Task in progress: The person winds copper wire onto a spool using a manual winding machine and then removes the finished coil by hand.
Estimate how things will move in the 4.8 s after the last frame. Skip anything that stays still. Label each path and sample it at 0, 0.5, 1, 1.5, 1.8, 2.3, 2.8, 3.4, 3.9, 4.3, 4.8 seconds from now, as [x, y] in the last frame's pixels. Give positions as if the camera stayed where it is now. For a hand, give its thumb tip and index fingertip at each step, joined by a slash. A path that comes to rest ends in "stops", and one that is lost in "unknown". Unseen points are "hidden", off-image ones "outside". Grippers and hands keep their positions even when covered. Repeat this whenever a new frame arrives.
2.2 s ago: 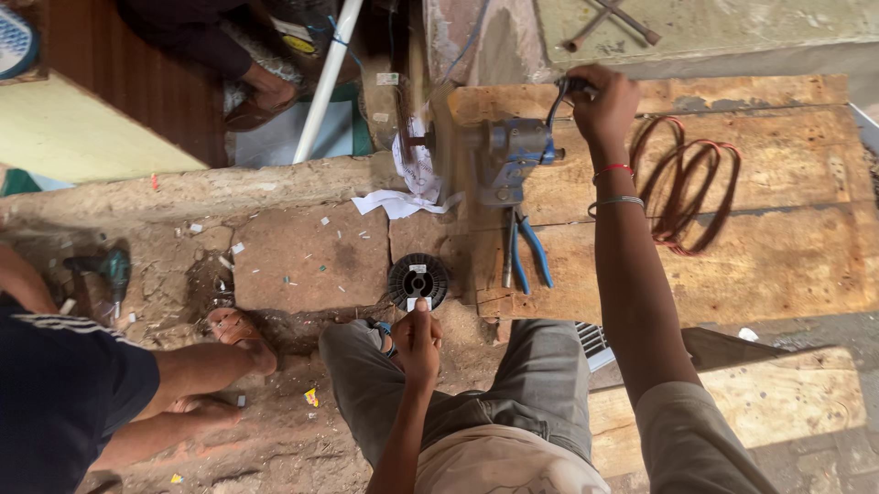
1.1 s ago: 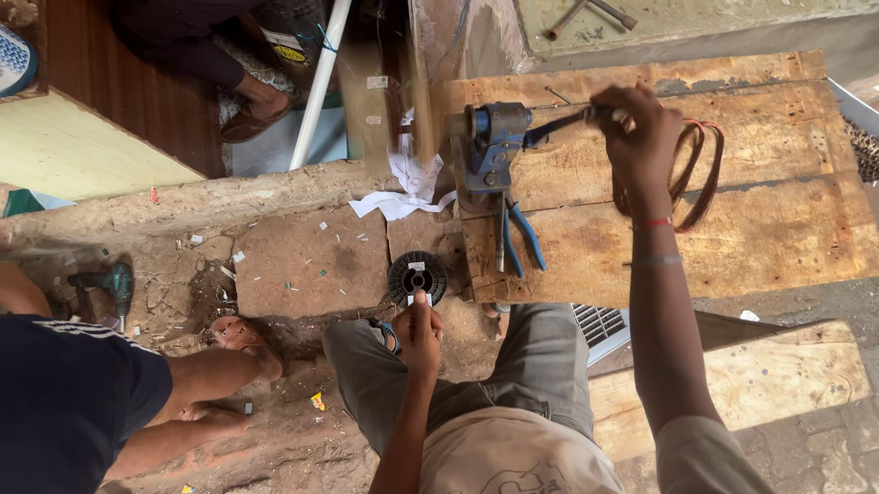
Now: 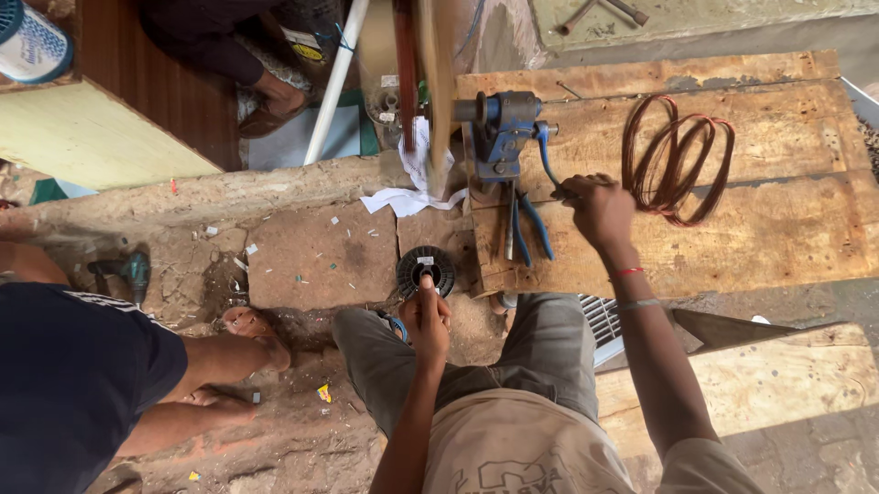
blue crank handle with black grip: [558, 185] [584, 89] [544, 101] [554, 183] [587, 147] [560, 55] [540, 162] [589, 113] [546, 79] [545, 168] [592, 124]
wooden coil winding form: [437, 99] [441, 116] [442, 124] [435, 107] [440, 100] [437, 100] [437, 113] [438, 110] [435, 114] [438, 103] [438, 110]
copper wire coil: [407, 80] [408, 94] [406, 111] [406, 89] [409, 90] [401, 77] [401, 99] [401, 102] [402, 87] [407, 87] [409, 96]
right hand: [565, 195]/[562, 189] [603, 76]/[600, 69] [545, 93]/[539, 94] [561, 191]/[557, 190] [596, 144]/[597, 142] [568, 60]/[570, 43] [543, 168]/[540, 163] [603, 111]/[601, 97] [550, 80]/[552, 71] [549, 178]/[549, 171] [606, 119]/[604, 110]

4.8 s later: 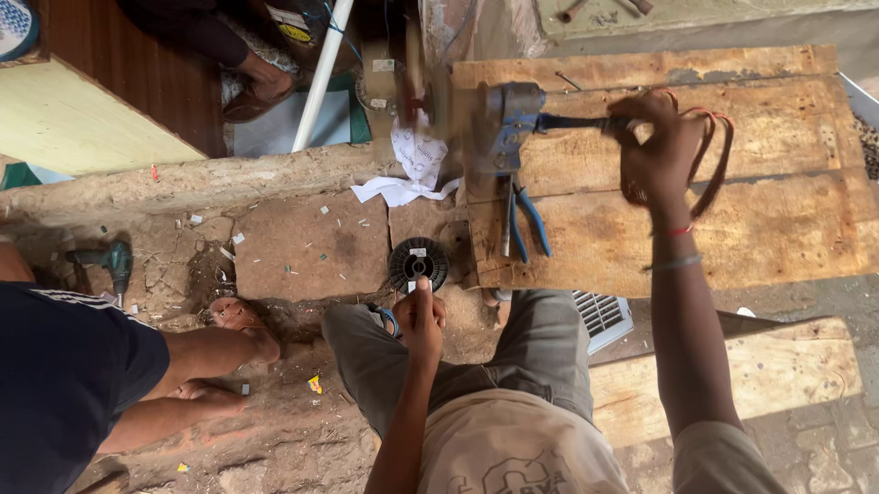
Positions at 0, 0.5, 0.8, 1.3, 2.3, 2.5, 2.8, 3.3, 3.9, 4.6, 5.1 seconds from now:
blue crank handle with black grip: [597, 123] [552, 62] [550, 142] [590, 157] [542, 159] [560, 182] [594, 123] [552, 66] [544, 157] [596, 202] [596, 202]
wooden coil winding form: [439, 104] [445, 117] [442, 107] [446, 103] [438, 112] [439, 108] [437, 102] [444, 118] [432, 76] [451, 78] [404, 83]
copper wire coil: [409, 89] [409, 109] [408, 81] [409, 85] [402, 94] [404, 90] [402, 80] [409, 116] [408, 85] [411, 95] hidden
left hand: [420, 285]/[433, 323] [418, 282]/[433, 317] [419, 286]/[434, 325] [422, 283]/[437, 322] [420, 280]/[436, 317] [421, 281]/[436, 321] [414, 287]/[434, 327] [412, 272]/[429, 317] [416, 227]/[419, 268] [406, 104]/[427, 41] [413, 84]/[411, 67]
right hand: [612, 119]/[611, 110] [564, 62]/[560, 58] [548, 142]/[545, 141] [597, 152]/[597, 149] [548, 166]/[543, 161] [566, 191]/[566, 183] [608, 123]/[608, 115] [562, 66]/[560, 60] [551, 163]/[545, 157] [492, 74]/[478, 67] [398, 90]/[385, 48]

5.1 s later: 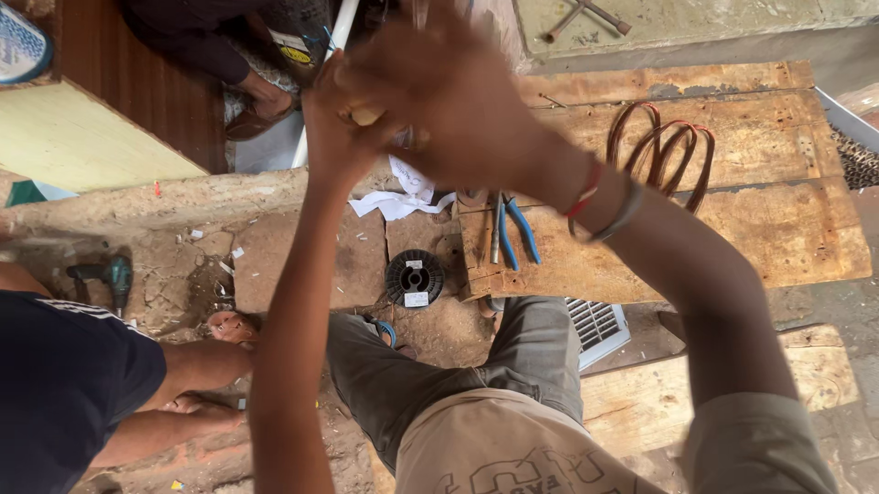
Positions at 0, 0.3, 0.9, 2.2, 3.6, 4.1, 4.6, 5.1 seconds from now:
wooden coil winding form: [398, 103] [378, 100] [403, 122] hidden [418, 127] [435, 145] [423, 93] [420, 100]
copper wire coil: hidden hidden hidden hidden [387, 130] [395, 132] [390, 104] [387, 104]
left hand: [407, 104]/[405, 87] [387, 90]/[382, 79] [371, 89]/[374, 92] [376, 117]/[375, 111] [391, 159]/[399, 162] [394, 87]/[401, 100] [390, 47]/[396, 80] [403, 6]/[394, 43]
right hand: [392, 109]/[380, 72] [395, 86]/[395, 82] [394, 92]/[389, 86] [402, 132]/[403, 124] [468, 153]/[458, 154] [420, 230]/[429, 222] [394, 206]/[406, 136] [403, 179]/[384, 180]

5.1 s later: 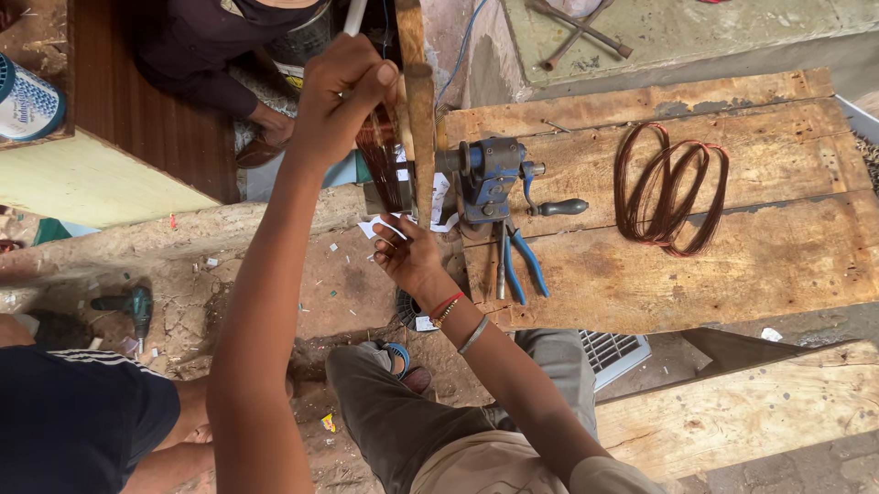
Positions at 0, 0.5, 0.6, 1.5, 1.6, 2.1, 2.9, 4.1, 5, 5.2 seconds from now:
copper wire coil: [383, 154] [373, 154] [367, 151] [435, 329] [433, 330] [410, 345] [428, 330] [453, 343] [677, 182] [677, 189]
left hand: [390, 75]/[385, 105] [367, 53]/[362, 81] [367, 51]/[355, 82] [418, 320]/[421, 327] [421, 316]/[419, 324] [442, 333]/[438, 331] [422, 318]/[436, 299] [433, 335]/[441, 342] [397, 257]/[379, 229] [397, 187]/[334, 150]
right hand: [404, 218]/[386, 220] [401, 216]/[385, 215] [392, 216]/[385, 216] [443, 306]/[441, 314] [450, 329]/[445, 320] [468, 336]/[454, 319] [460, 328]/[448, 313] [461, 321]/[472, 349] [646, 224]/[654, 202] [549, 216]/[563, 197]

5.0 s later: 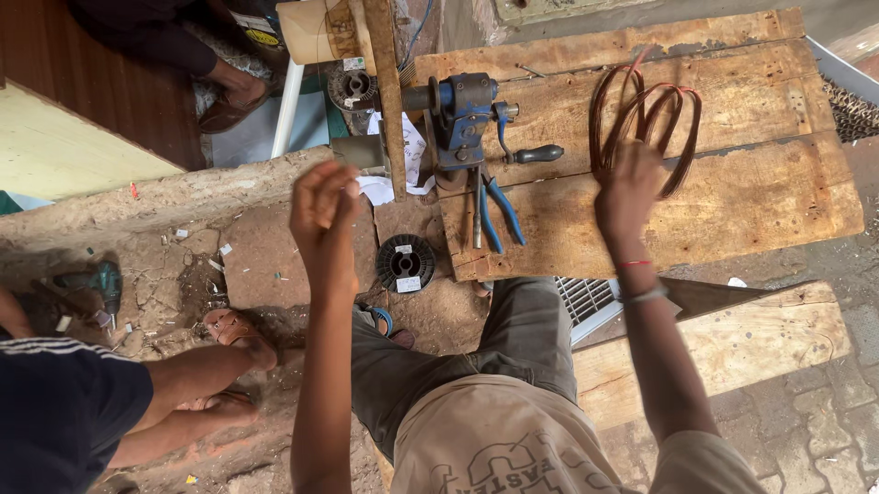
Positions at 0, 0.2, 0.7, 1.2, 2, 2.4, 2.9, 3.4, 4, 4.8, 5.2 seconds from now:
blue crank handle with black grip: [521, 156] [521, 156] [507, 150] [504, 130] [491, 33] [507, 123] [513, 167] [509, 31] [495, 128] [511, 37] [508, 79]
wooden coil winding form: [389, 93] [389, 93] [392, 107] [382, 110] [376, 95] [395, 100] [358, 108] [363, 73] [384, 96] [367, 90] [398, 106]
copper wire coil: hidden hidden hidden hidden [357, 95] [359, 106] [362, 121] [362, 96] [359, 95] [364, 105] [374, 109]
left hand: [357, 184]/[338, 159] [354, 110]/[286, 73] [391, 278]/[409, 287] [391, 281]/[411, 302] [399, 282]/[415, 311] stops
right hand: [614, 161]/[622, 136] [519, 155]/[533, 136] [503, 147]/[506, 160] [513, 123]/[535, 146] [516, 44]/[516, 27] [505, 137]/[512, 114] [544, 167]/[541, 162] [549, 40]/[546, 23] [518, 145]/[514, 138] [555, 38]/[545, 27] [522, 98]/[532, 84]

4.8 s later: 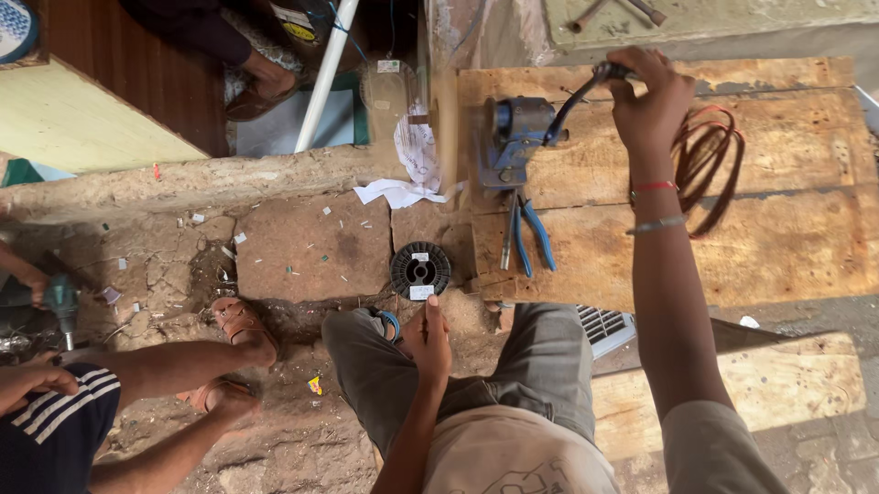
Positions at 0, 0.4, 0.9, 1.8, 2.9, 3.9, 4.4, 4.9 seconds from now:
blue crank handle with black grip: [593, 80] [563, 112] [572, 196] [565, 130] [569, 67] [605, 129] [561, 85] [560, 195]
copper wire coil: [415, 121] [418, 123] [405, 105] [415, 105] [406, 95] [408, 91] [417, 92] [408, 99]
right hand: [617, 75]/[609, 63] [563, 125]/[576, 112] [579, 204]/[580, 202] [554, 135]/[563, 120] [592, 58]/[585, 45] [621, 128]/[623, 124] [569, 77]/[563, 78] [567, 204]/[565, 202]

